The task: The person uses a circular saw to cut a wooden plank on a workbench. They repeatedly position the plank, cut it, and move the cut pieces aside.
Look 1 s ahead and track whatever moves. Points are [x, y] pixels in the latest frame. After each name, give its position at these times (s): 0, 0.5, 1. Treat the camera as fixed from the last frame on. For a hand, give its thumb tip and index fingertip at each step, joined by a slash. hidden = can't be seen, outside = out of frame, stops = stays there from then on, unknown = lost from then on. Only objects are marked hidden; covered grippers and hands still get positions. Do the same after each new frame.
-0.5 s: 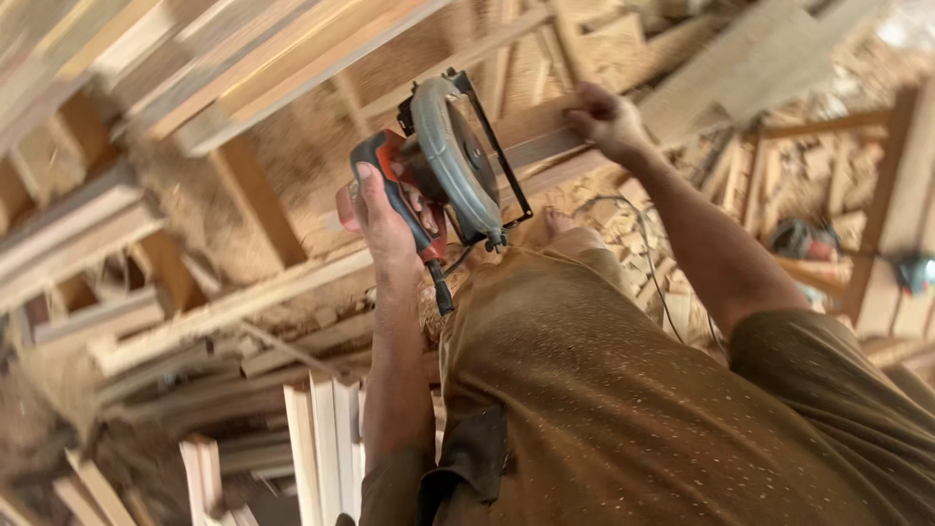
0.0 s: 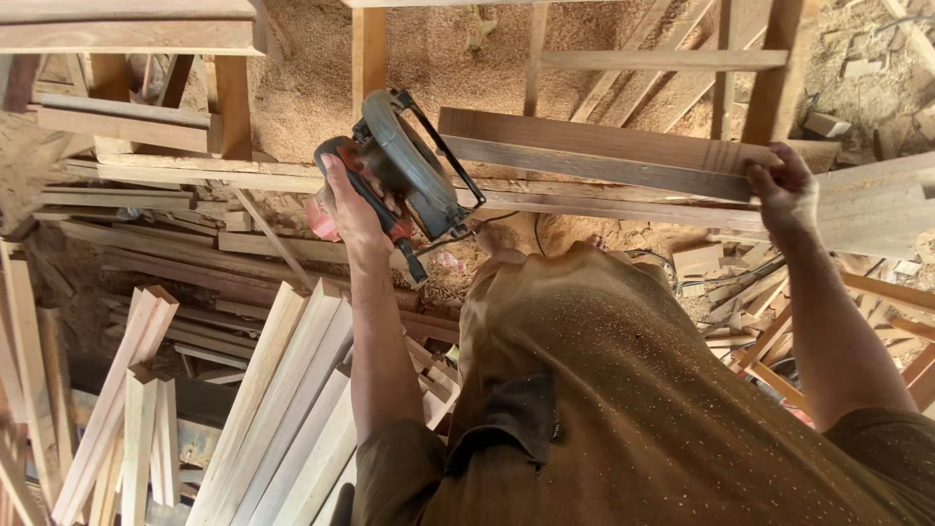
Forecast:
red and gray circular saw: [392, 175] [340, 153] [341, 152]
left hand: [323, 157]/[358, 153] [292, 132]/[326, 136] [303, 137]/[334, 144]
right hand: [752, 164]/[762, 143] [760, 155]/[787, 135] [575, 178]/[610, 113]

